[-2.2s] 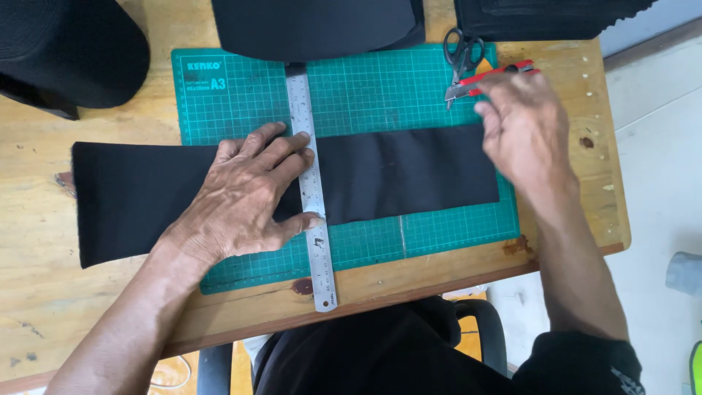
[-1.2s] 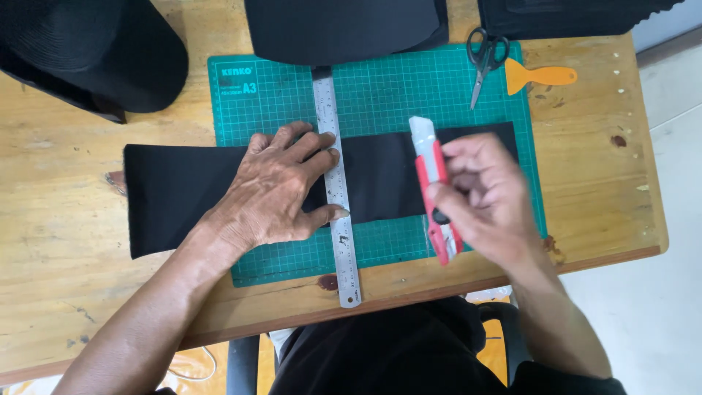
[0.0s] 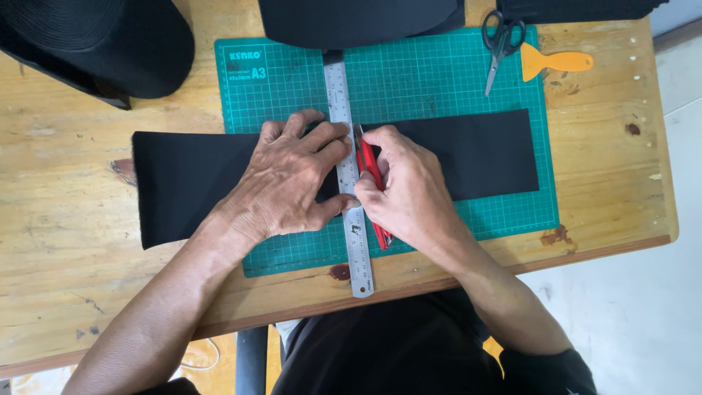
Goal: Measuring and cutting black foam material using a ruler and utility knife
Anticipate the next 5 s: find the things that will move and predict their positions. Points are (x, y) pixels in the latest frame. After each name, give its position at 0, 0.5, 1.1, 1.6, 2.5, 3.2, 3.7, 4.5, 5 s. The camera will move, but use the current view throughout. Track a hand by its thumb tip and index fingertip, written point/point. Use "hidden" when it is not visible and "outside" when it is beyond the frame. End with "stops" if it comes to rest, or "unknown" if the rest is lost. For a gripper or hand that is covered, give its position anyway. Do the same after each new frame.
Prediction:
red utility knife: (372, 183) (374, 185) (380, 210) (381, 235) (391, 278) (374, 184) (371, 182) (369, 185) (376, 204)
right hand: (369, 174)/(362, 142) (371, 179)/(359, 144) (376, 200)/(364, 168) (380, 223)/(366, 194) (385, 270)/(372, 239) (374, 179)/(367, 143) (370, 177)/(361, 140) (366, 177)/(355, 137) (373, 199)/(360, 166)

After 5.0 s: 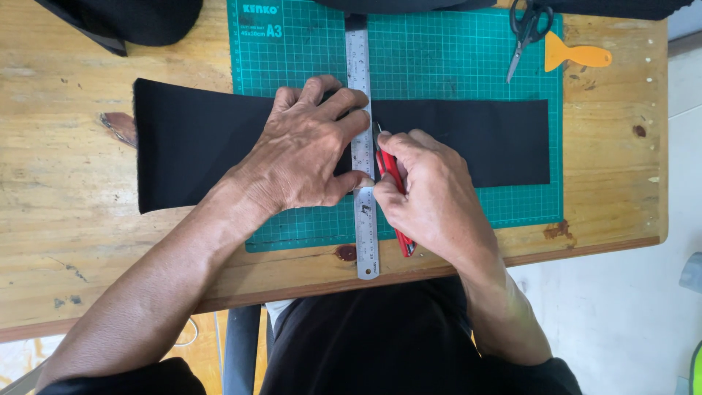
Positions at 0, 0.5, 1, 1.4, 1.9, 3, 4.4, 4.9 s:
red utility knife: (393, 184) (391, 204) (394, 227) (395, 238) (397, 256) (394, 161) (453, 58) (461, 57)
right hand: (391, 179)/(379, 143) (395, 201)/(377, 163) (396, 221)/(378, 182) (399, 236)/(381, 194) (396, 253)/(383, 209) (394, 152)/(385, 109) (464, 60)/(443, 28) (423, 163)/(422, 112)

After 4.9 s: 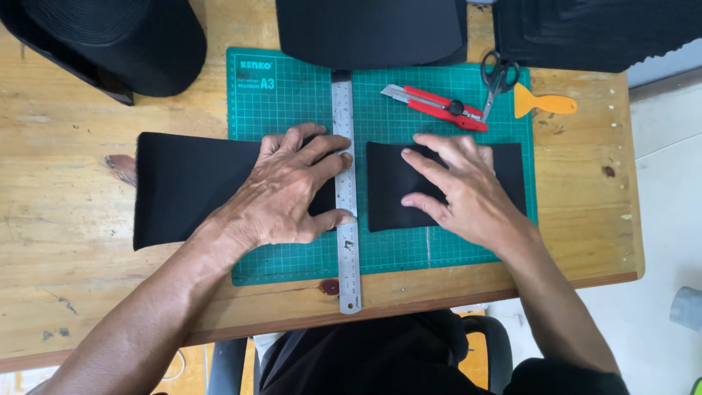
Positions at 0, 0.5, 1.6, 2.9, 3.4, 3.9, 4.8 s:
steel ruler: (346, 192) (346, 192) (346, 192) (417, 156) (431, 132) stops
black foam piece: (445, 184) (460, 196) (396, 129) (271, 196) (341, 203) (387, 197) (422, 197)
left hand: (347, 223)/(349, 164) (349, 224)/(350, 164) (308, 123)/(295, 121) (289, 176)/(275, 153) (358, 182)/(347, 163) (387, 186)/(390, 152) (370, 193)/(374, 162)
right hand: (404, 201)/(402, 155) (463, 202)/(486, 150) (485, 132)/(491, 116) (419, 171)/(409, 163) (444, 146)/(431, 139) (469, 191)/(477, 164) (490, 194)/(504, 193)

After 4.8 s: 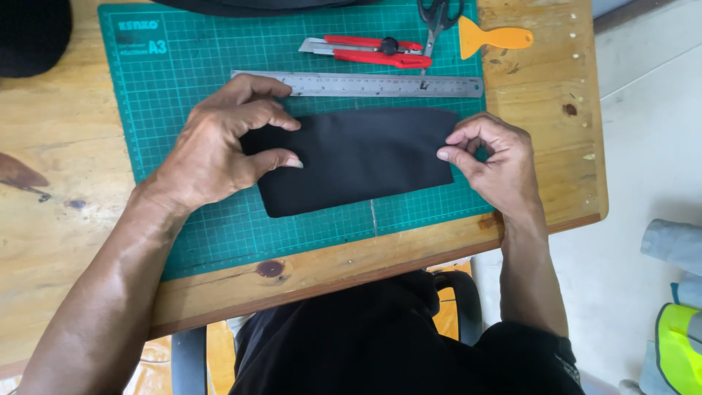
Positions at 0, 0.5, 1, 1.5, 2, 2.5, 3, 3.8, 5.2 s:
black foam piece: (356, 161) (380, 158) (386, 161) (386, 158) (385, 161) stops
left hand: (298, 163)/(295, 128) (314, 181)/(314, 140) (311, 207)/(318, 146) (305, 214)/(321, 143) (310, 213)/(323, 144) (308, 213)/(325, 142) (308, 215)/(325, 142) (303, 221)/(315, 140) (298, 216)/(315, 144)
right hand: (439, 149)/(452, 146) (460, 151)/(472, 156) (465, 152)/(477, 162) (466, 149)/(471, 160) (462, 159)/(465, 152) (460, 180)/(467, 151) (469, 174)/(464, 150) stops

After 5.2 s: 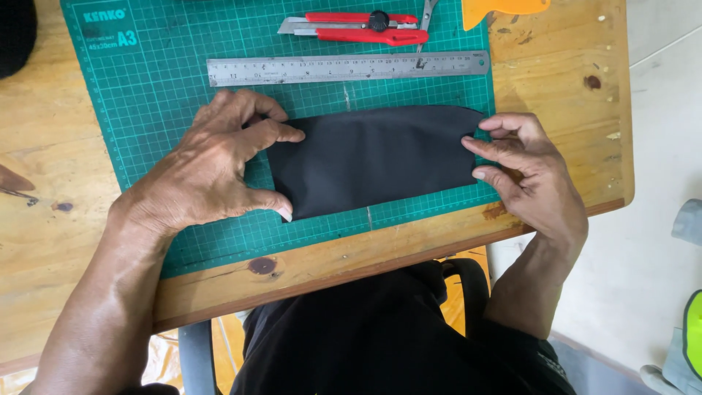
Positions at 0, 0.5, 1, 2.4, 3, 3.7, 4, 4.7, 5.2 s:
steel ruler: (349, 68) (349, 68) (349, 68) (349, 68) (338, 72) (344, 67) (349, 66) (359, 66) (469, 14)
black foam piece: (375, 159) (375, 160) (376, 160) (368, 157) (308, 135) (308, 130) stops
left hand: (287, 217)/(301, 140) (286, 217)/(301, 141) (286, 218)/(301, 141) (273, 155)/(276, 135) (214, 139)/(214, 116) (214, 136)/(175, 65) (213, 134)/(179, 76) (216, 134)/(187, 89) (216, 130)/(181, 85)
right hand: (476, 167)/(467, 140) (475, 169)/(467, 141) (476, 169)/(468, 141) (459, 146)/(453, 136) (425, 84)/(432, 73) (424, 91)/(423, 70) (429, 105)/(429, 86) (436, 99)/(436, 96) (430, 88)/(448, 77)

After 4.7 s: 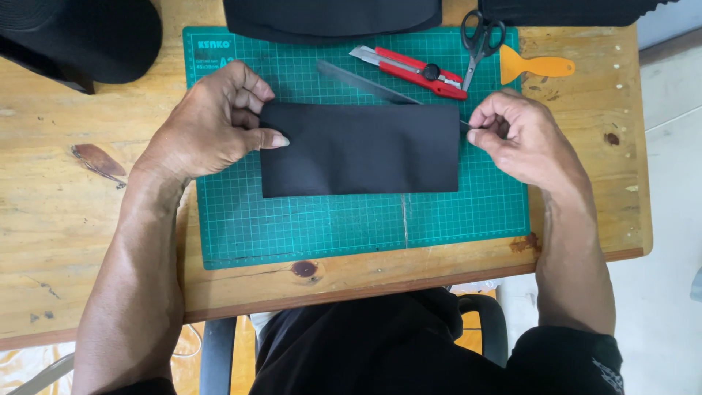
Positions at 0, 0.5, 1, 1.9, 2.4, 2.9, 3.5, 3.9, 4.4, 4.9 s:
steel ruler: (408, 101) (512, 68) (456, 70) (392, 111) (380, 135) (376, 137) (375, 129) (377, 124) (381, 121) (381, 120)
left hand: (284, 144)/(268, 104) (284, 140)/(266, 100) (287, 120)/(281, 109) (282, 120)/(284, 98) (271, 106)/(285, 100) (282, 130)/(280, 107) (279, 124)/(285, 101) stops
right hand: (472, 135)/(473, 132) (471, 124)/(488, 116) (464, 146)/(468, 119) (446, 124)/(442, 105) (413, 158)/(412, 124) (442, 148)/(438, 112) (457, 153)/(447, 112) (461, 142)/(447, 102) (459, 137)/(448, 105) (451, 139)/(444, 108)

